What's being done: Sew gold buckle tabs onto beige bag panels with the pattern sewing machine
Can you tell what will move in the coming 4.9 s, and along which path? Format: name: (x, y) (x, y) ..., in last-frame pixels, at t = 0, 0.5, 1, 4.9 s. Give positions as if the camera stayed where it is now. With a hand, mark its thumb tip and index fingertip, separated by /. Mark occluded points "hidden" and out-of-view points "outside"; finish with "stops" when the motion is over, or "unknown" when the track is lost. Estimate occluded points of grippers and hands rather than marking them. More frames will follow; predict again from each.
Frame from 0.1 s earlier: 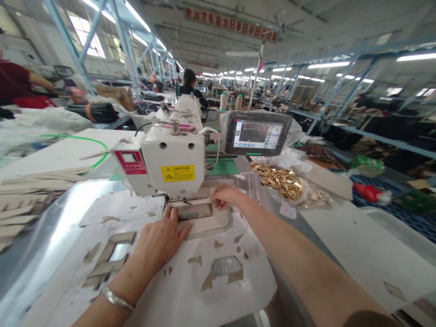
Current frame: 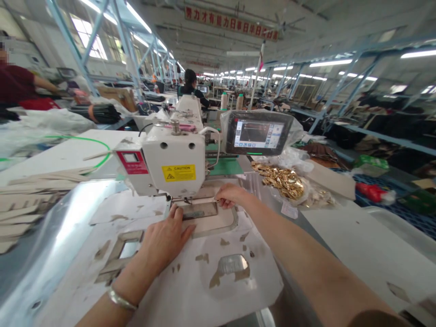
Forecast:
left hand: (190, 223)/(181, 217) (203, 236)/(202, 228) (208, 247)/(207, 245) unknown
right hand: (214, 201)/(217, 201) (231, 199)/(232, 198) (231, 202)/(233, 201) unknown

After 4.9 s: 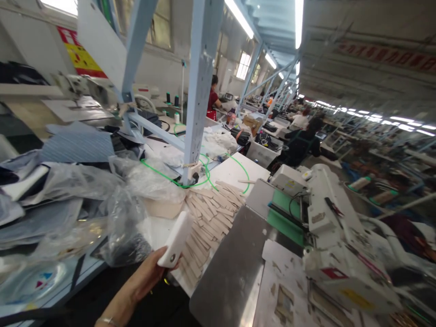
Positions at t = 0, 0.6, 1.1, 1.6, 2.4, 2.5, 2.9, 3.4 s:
white power bank: (175, 239) (197, 235) (217, 230) (258, 297) hidden hidden hidden hidden
left hand: (171, 248)/(179, 253) (189, 239)/(207, 243) (210, 233)/(222, 244) (252, 298)/(258, 318) unknown

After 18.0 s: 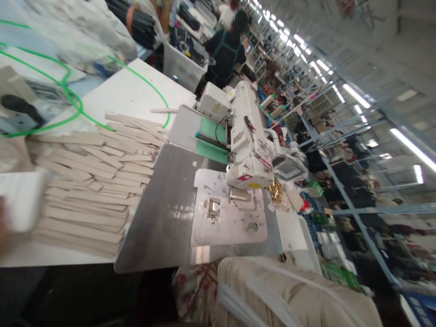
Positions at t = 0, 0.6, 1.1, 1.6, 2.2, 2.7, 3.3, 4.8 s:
large tied bundle of beige panels: hidden hidden (347, 295) (341, 248) (326, 230) (318, 226) (316, 225) hidden

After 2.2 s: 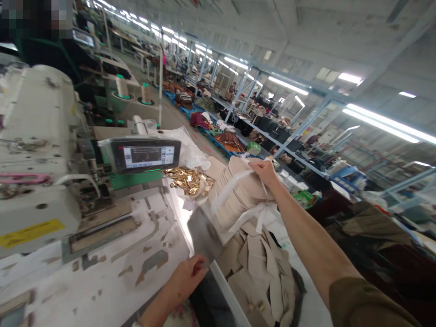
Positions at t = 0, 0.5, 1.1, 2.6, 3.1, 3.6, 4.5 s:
small stack of beige panels: (215, 168) (215, 168) (215, 168) (218, 172) (217, 170) (225, 143) (184, 263)
left hand: (205, 268)/(206, 264) (155, 264)/(160, 257) (95, 298)/(112, 289) (214, 159)/(210, 158) (212, 162)/(209, 162) (217, 152)/(213, 145) (152, 288)/(148, 280)

